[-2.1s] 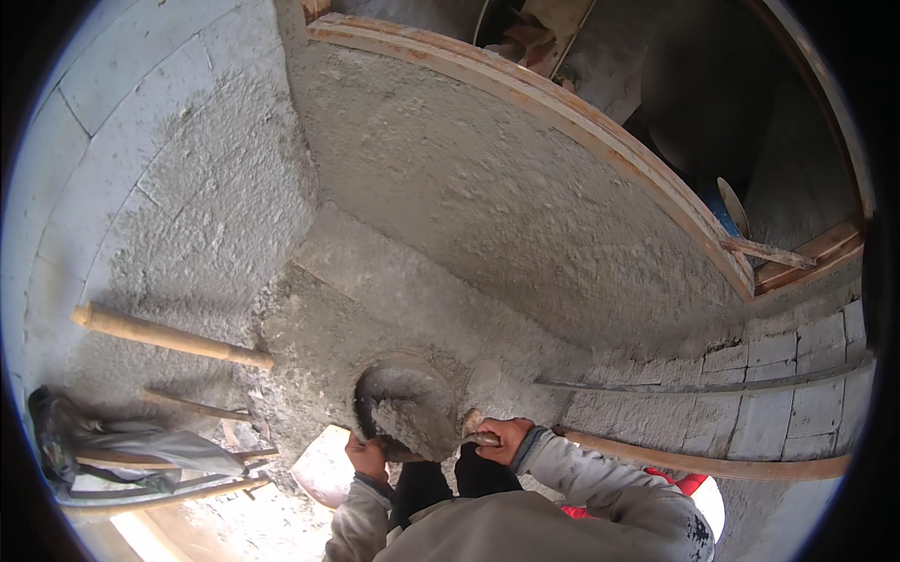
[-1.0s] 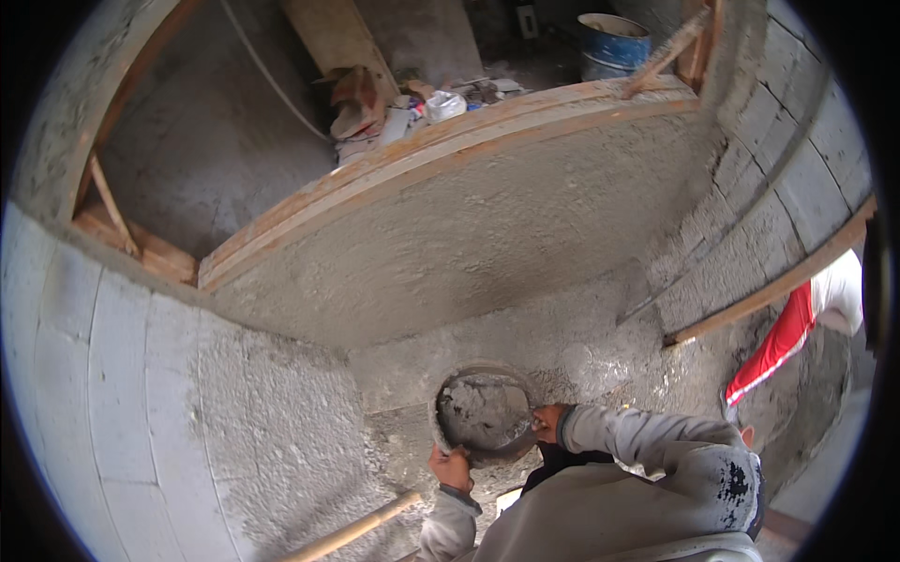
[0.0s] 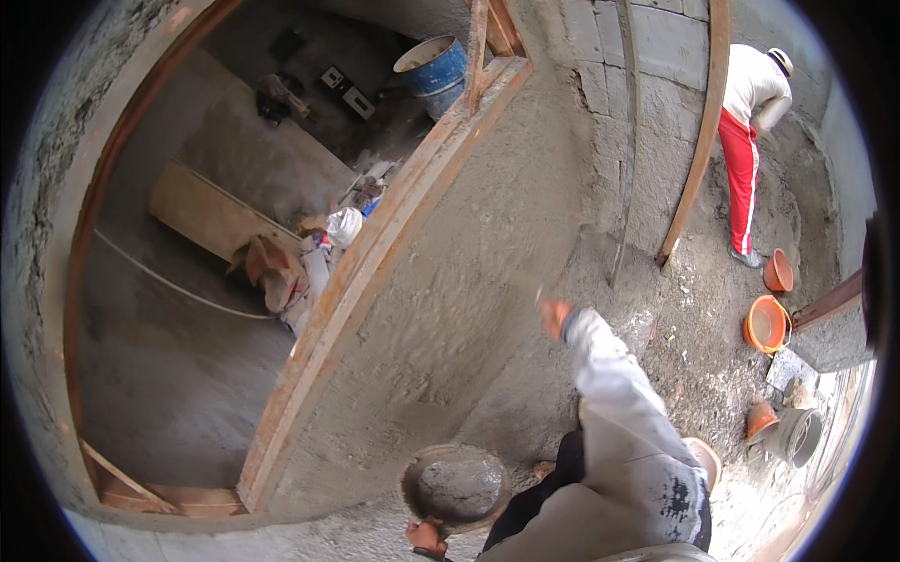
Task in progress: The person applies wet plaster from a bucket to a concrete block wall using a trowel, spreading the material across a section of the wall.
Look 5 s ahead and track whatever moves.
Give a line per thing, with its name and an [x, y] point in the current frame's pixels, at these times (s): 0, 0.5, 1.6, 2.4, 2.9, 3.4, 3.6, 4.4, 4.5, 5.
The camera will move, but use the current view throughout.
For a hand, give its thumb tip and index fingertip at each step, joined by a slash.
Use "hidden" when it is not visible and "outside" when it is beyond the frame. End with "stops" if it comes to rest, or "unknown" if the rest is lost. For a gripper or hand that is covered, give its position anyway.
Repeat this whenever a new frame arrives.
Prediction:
gray plaster bucket: [456, 488] [508, 434] [470, 441] [474, 423] [453, 441] [487, 422] [495, 397] [487, 398] [488, 404] [532, 377]
wooden-handled trowel: [532, 292] [518, 457] [501, 443] [511, 418] [628, 237] [494, 439] [520, 408] [595, 133] [564, 210] [532, 390]
left hand: [441, 521]/[431, 512] [485, 469]/[474, 454] [450, 481]/[442, 473] [451, 459]/[440, 445] [426, 479]/[414, 468] [458, 453]/[454, 439] [464, 436]/[456, 418] [463, 439]/[450, 427] [457, 446]/[444, 436] [494, 408]/[491, 389]
right hand: [553, 325]/[554, 317] [534, 470]/[536, 468] [533, 445]/[528, 436] [548, 461]/[532, 453] [616, 261]/[629, 252] [513, 458]/[514, 451] [540, 443]/[533, 439] [594, 190]/[607, 172] [570, 254]/[565, 225] [561, 418]/[558, 417]

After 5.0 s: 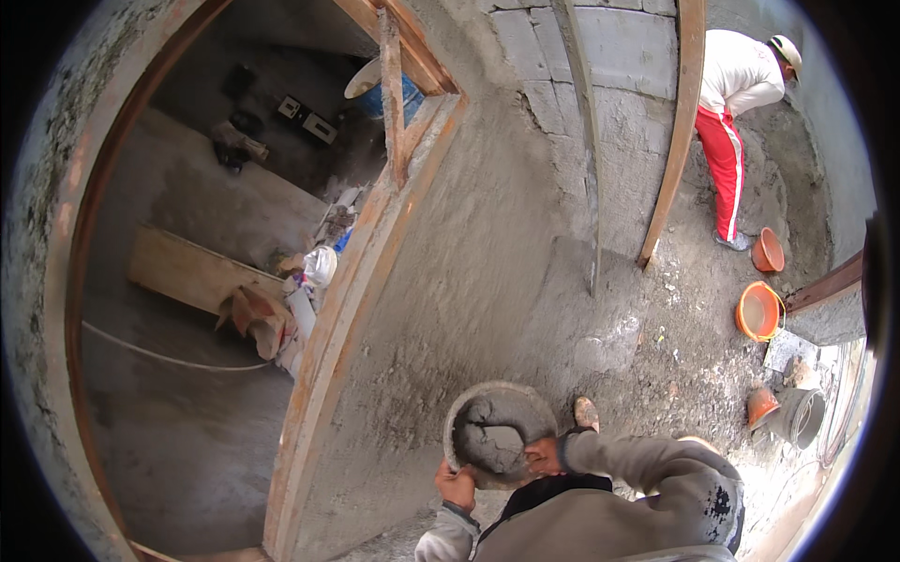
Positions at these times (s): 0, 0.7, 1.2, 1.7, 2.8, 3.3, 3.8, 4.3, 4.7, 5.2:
gray plaster bucket: [501, 434] [458, 453] [453, 473] [461, 465] [465, 475] [474, 449] [463, 445] [467, 459] [490, 446] [450, 476]
wooden-handled trowel: [503, 444] [680, 323] [527, 324] [482, 151] [492, 483] [469, 469] [641, 358] [512, 379] [498, 467] [467, 479]
left hand: [468, 467]/[462, 451] [439, 489]/[428, 479] [444, 504]/[436, 500] [451, 510]/[445, 504] [441, 503]/[435, 486] [446, 479]/[442, 462] [440, 479]/[432, 465] [449, 495]/[438, 486] [467, 479]/[458, 462] [433, 507]/[425, 494]
right hand: [533, 468]/[533, 464] [626, 359]/[644, 338] [546, 329]/[540, 312] [456, 173]/[460, 174] [516, 487]/[517, 474] [491, 497]/[491, 494] [604, 395]/[607, 382] [548, 405]/[541, 394] [520, 484]/[518, 474] [502, 515]/[490, 507]

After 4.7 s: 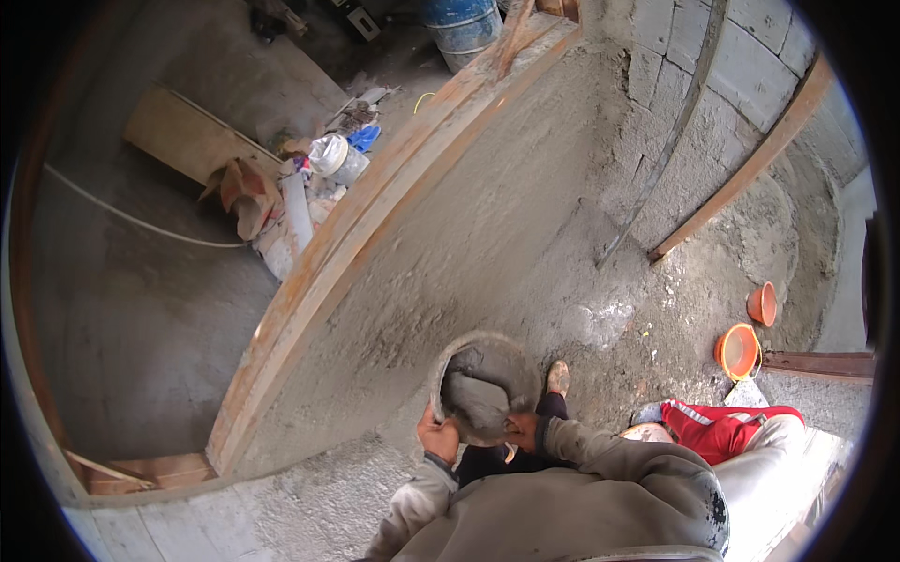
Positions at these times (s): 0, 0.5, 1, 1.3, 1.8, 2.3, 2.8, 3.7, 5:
gray plaster bucket: [485, 386] [430, 409] [389, 436] [395, 439] [414, 422] [383, 423] [378, 431] [417, 409] [420, 424]
wooden-handled trowel: [482, 410] [463, 419] [495, 310] [420, 440] [409, 439] [629, 398] [421, 401] [506, 394] [416, 442]
left hand: [452, 417]/[447, 396] [403, 439]/[397, 422] [365, 464]/[358, 450] [373, 465]/[368, 447] [381, 449]/[377, 430] [357, 453]/[349, 436] [355, 465]/[346, 454] [388, 440]/[379, 423] [388, 452]/[383, 432]
right hand: [502, 435]/[500, 423] [490, 467]/[478, 455] [480, 369]/[488, 347] [444, 461]/[443, 446] [432, 478]/[426, 469] [566, 432]/[588, 405] [462, 440]/[446, 419] [518, 459]/[505, 433] [440, 485]/[431, 471]

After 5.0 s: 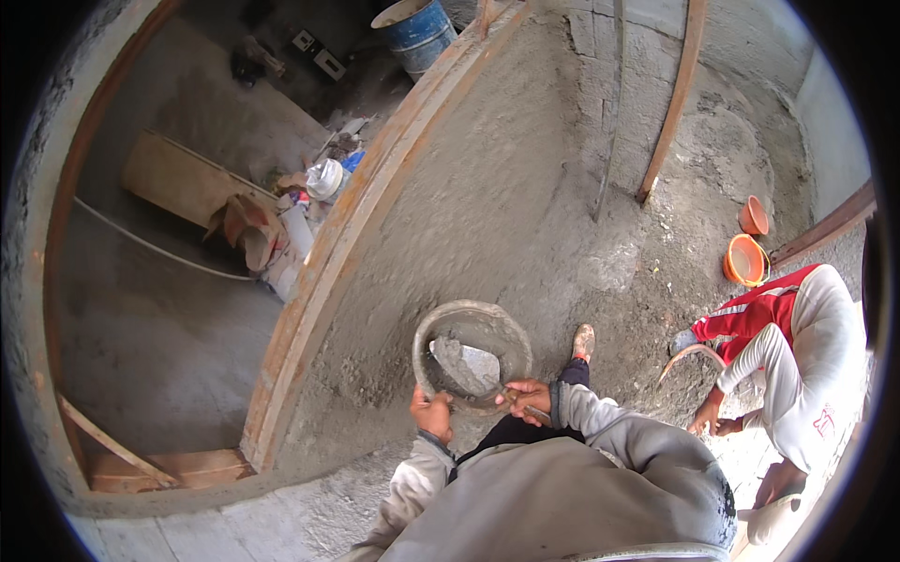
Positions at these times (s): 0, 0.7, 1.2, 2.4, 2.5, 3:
gray plaster bucket: [472, 355] [425, 416] [439, 396] [475, 301] [483, 305] [537, 288]
wooden-handled trowel: [474, 370] [583, 270] [455, 400] [499, 277] [500, 282] [576, 277]
left hand: [446, 395]/[436, 375] [409, 453]/[398, 442] [422, 424]/[411, 406] [477, 339]/[467, 331] [477, 339]/[467, 332] [508, 315]/[500, 293]
right hand: [510, 408]/[496, 401] [542, 298]/[551, 278] [485, 405]/[484, 396] [539, 320]/[526, 305] [536, 322]/[524, 306] [607, 308]/[603, 289]

